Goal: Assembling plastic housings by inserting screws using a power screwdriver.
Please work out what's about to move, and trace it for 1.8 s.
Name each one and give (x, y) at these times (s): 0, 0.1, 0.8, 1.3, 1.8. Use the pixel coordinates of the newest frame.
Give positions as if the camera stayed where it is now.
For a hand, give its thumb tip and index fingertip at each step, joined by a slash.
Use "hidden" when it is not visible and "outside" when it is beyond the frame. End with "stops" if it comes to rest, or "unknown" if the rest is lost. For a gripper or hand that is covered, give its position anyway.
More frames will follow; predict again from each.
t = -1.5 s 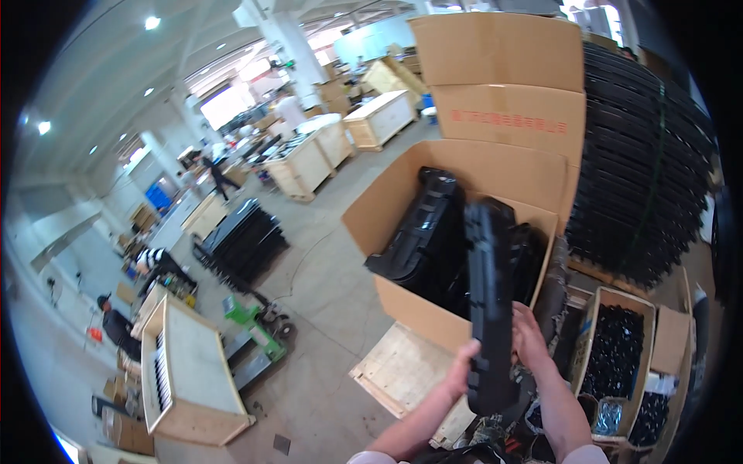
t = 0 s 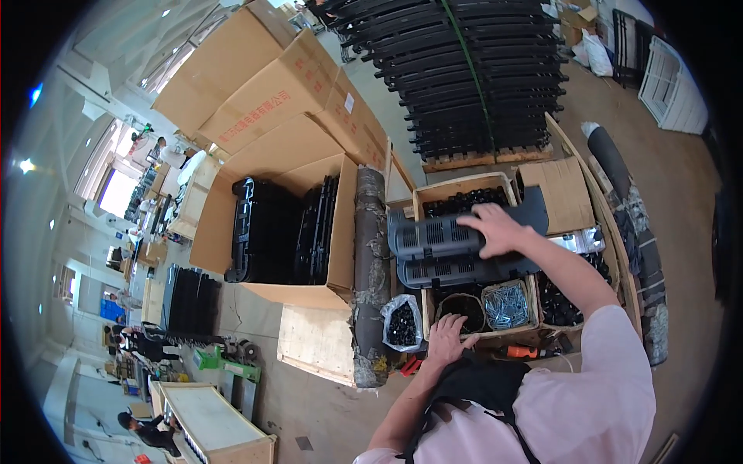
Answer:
black vented plastic housing: (467, 233) (463, 216) (467, 209) stops
left hand: (476, 336)/(465, 316) (475, 337)/(464, 317) (467, 301)/(459, 289) (467, 283)/(456, 268) (459, 277)/(461, 269)
right hand: (486, 254)/(462, 221) (481, 236)/(458, 205) (497, 312)/(495, 306) (502, 333)/(501, 331) (502, 332)/(503, 331)

